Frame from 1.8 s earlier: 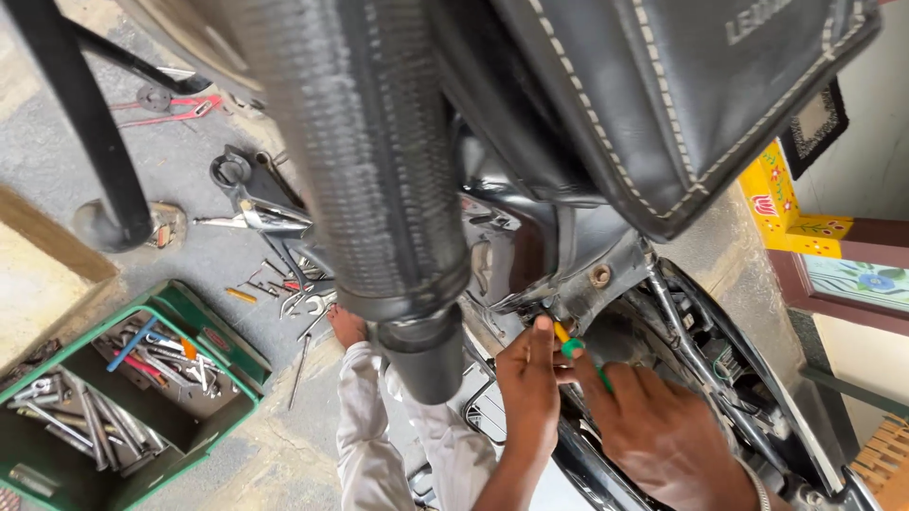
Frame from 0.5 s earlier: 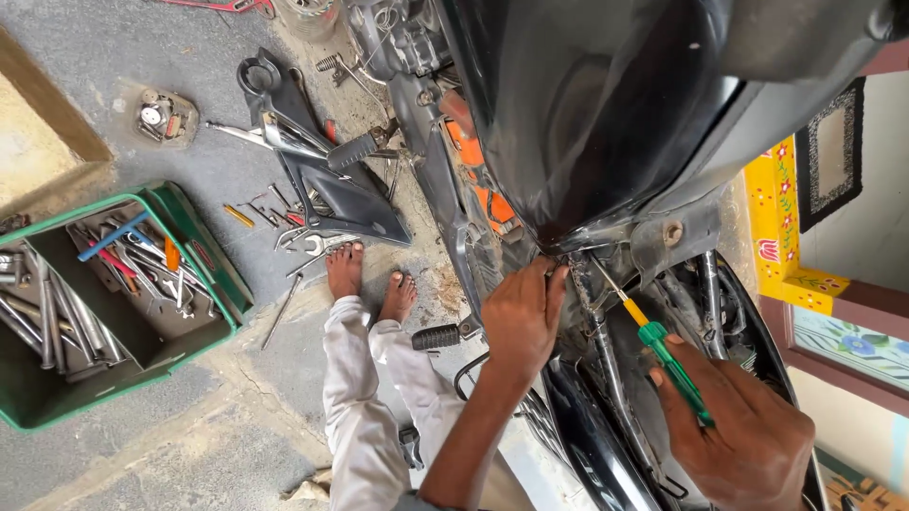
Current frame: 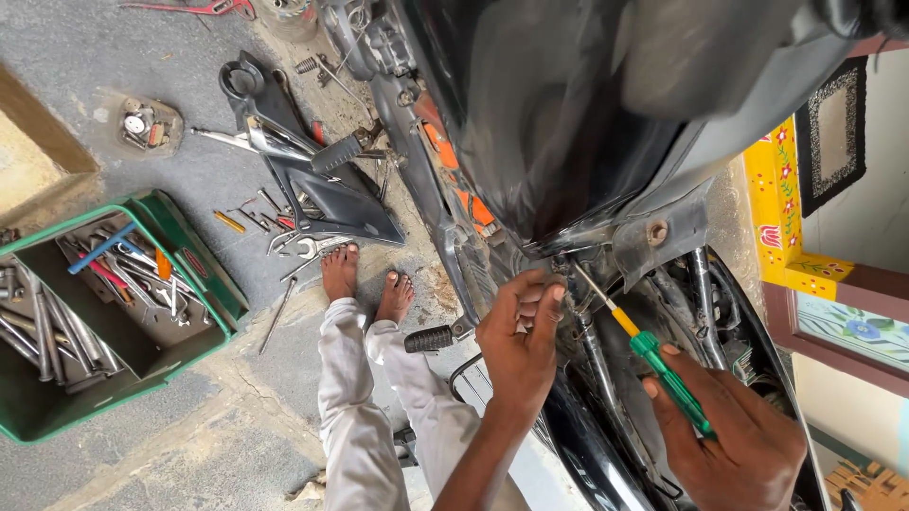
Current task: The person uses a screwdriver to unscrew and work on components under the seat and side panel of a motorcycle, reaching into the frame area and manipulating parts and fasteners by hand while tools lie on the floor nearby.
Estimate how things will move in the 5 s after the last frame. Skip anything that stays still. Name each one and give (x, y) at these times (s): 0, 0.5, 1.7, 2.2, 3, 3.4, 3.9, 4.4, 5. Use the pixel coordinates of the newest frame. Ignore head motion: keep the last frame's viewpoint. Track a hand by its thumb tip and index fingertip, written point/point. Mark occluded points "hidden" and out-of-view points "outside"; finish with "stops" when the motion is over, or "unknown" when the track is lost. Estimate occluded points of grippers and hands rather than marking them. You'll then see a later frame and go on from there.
green and yellow screwdriver: (641, 341) (639, 359) (616, 373) (612, 363) (609, 338) (604, 345) (579, 377) (612, 327) (630, 310)
left hand: (554, 291)/(546, 280) (559, 284)/(555, 271) (512, 271)/(510, 299) (507, 270)/(509, 285) (518, 276)/(514, 280) (519, 279)/(515, 284) (516, 281)/(510, 283) (541, 287)/(512, 263) (546, 293)/(534, 289)
right hand: (652, 380)/(670, 343) (649, 402)/(668, 371) (636, 413)/(646, 378) (633, 405)/(640, 372) (626, 374)/(636, 341) (626, 380)/(635, 352) (585, 391)/(603, 371) (585, 324)/(592, 310) (570, 295)/(581, 310)

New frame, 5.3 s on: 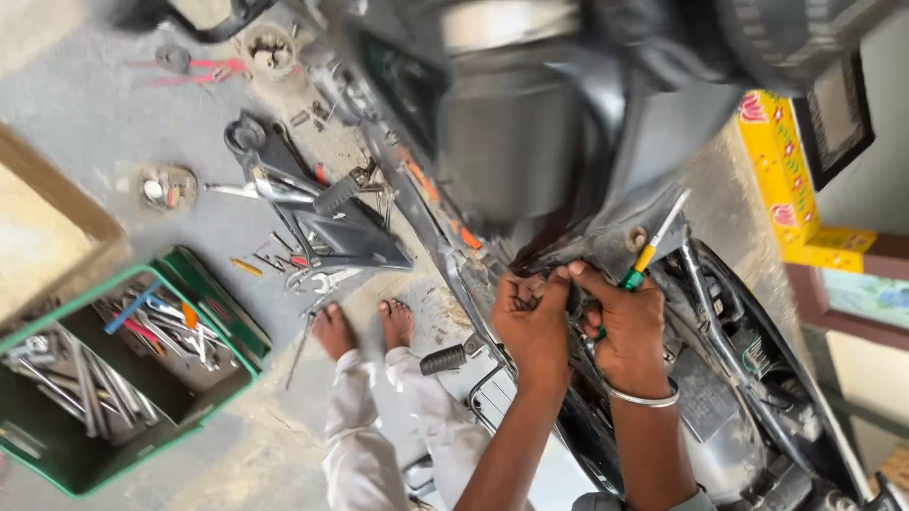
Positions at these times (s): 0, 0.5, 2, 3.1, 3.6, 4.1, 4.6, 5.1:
green and yellow screwdriver: (638, 271) (667, 234) (638, 243) (633, 237) (633, 248) (629, 249) (603, 271) (604, 268)
left hand: (558, 271)/(541, 281) (543, 300)/(535, 270) (543, 274)/(557, 273) (554, 268)/(560, 264) (539, 256)/(551, 240) (548, 264)/(554, 254) (574, 215)/(581, 212) (587, 223)/(587, 218)
right hand: (575, 264)/(587, 267) (609, 239)/(614, 233) (595, 239)/(601, 244) (587, 235)/(607, 237) (585, 241)/(602, 245) (580, 243)/(597, 249) (591, 238)/(601, 234) (595, 234)/(600, 229)

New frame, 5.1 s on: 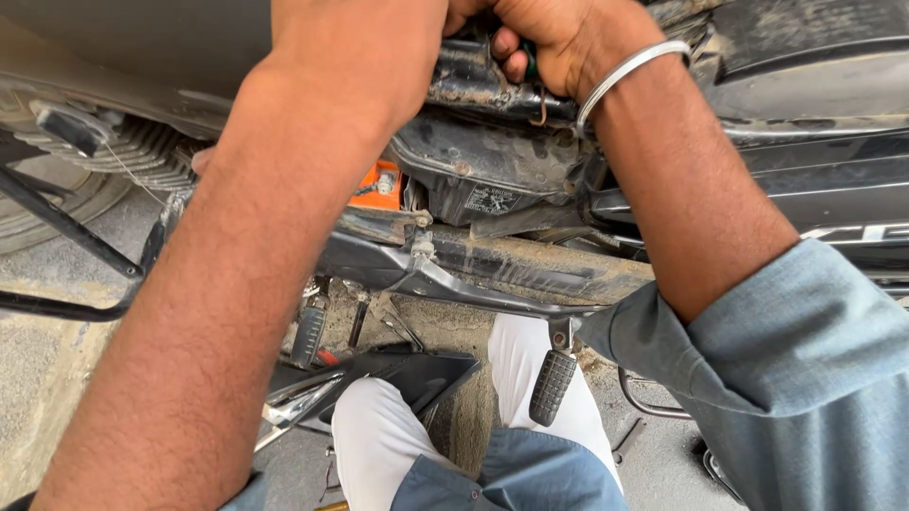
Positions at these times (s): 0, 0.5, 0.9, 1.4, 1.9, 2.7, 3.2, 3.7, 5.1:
green and yellow screwdriver: (528, 57) (527, 55) (534, 48) (541, 41) hidden hidden outside outside outside
right hand: (448, 27)/(452, 20) (449, 2)/(448, 14) (450, 12)/(455, 28) outside/(500, 8) outside/(491, 12) (442, 37)/(460, 39) (445, 31)/(470, 35) (447, 44)/(482, 27) (450, 80)/(483, 62)

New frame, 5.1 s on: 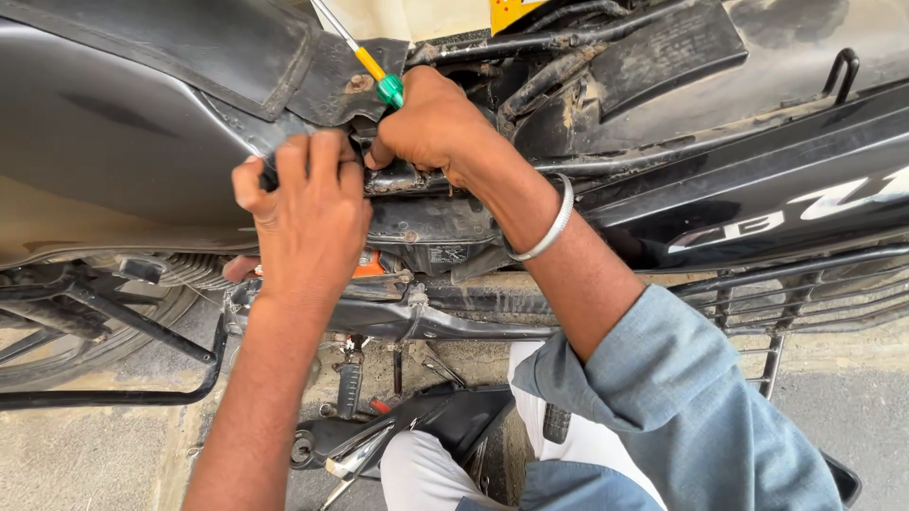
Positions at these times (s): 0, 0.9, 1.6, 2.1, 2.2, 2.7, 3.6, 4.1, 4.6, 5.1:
green and yellow screwdriver: (385, 82) (386, 91) (407, 200) (403, 258) (400, 254) (408, 243) (424, 226) (422, 214) (421, 221) (418, 231)
left hand: (348, 195)/(339, 183) (367, 223)/(359, 188) (365, 219)/(350, 175) (367, 225)/(356, 184) (365, 226)/(353, 186) (365, 228)/(355, 185) (351, 244)/(357, 214) (345, 236)/(355, 202) (338, 241)/(351, 198) (346, 237)/(356, 201)
right hand: (373, 157)/(396, 137) (381, 168)/(402, 137) (429, 221)/(428, 189) (433, 279)/(415, 231) (422, 275)/(402, 225) (391, 267)/(374, 223) (386, 245)/(375, 232) (391, 228)/(375, 222) (392, 234)/(372, 226) (384, 243)/(370, 228)

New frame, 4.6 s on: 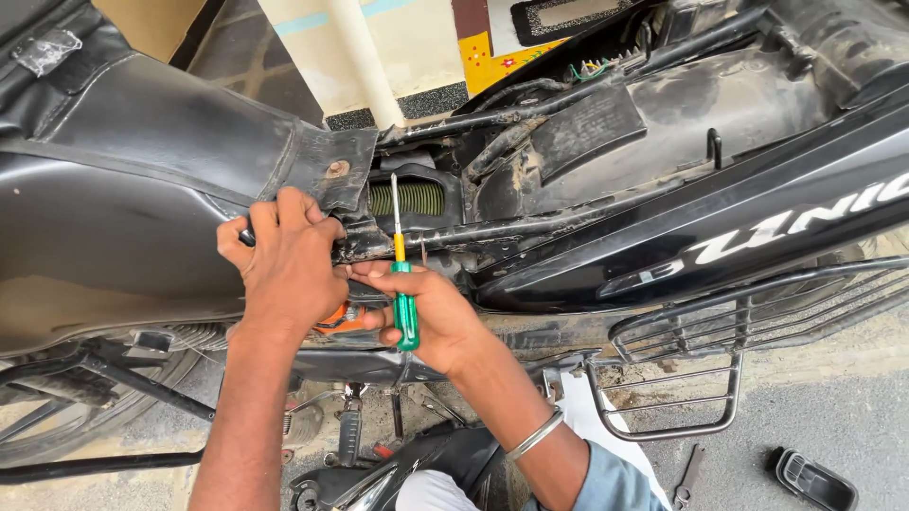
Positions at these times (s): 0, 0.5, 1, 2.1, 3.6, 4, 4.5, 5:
green and yellow screwdriver: (401, 261) (399, 270) (397, 271) (393, 286) (403, 294) (398, 277) (396, 267) (400, 265)
left hand: (331, 284)/(340, 247) (338, 280)/(344, 248) (360, 281)/(342, 250) (359, 281)/(338, 243) (337, 278)/(336, 298) (338, 284)/(337, 288) (336, 280)/(345, 267) (336, 259)/(336, 238)
right hand: (376, 275)/(359, 269) (369, 283)/(357, 270) (372, 287)/(360, 270) (369, 306)/(368, 271) (382, 308)/(373, 272) (370, 294)/(358, 269) stops

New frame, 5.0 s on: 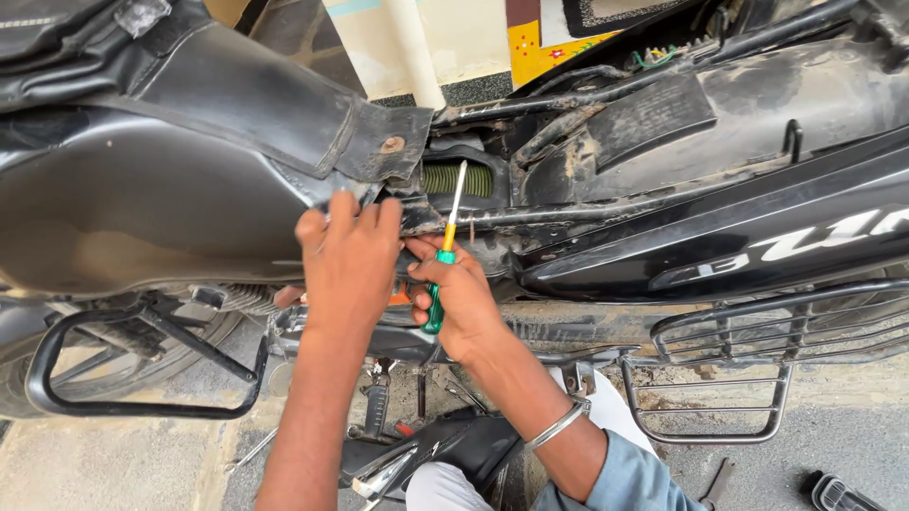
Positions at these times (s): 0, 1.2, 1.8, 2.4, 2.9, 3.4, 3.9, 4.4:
left hand: (384, 237)/(386, 216) (380, 227)/(386, 201) (388, 227)/(395, 205) (387, 236)/(399, 191) (393, 229)/(395, 189) (400, 248)/(379, 198) (384, 250)/(383, 213) (384, 239)/(386, 218)

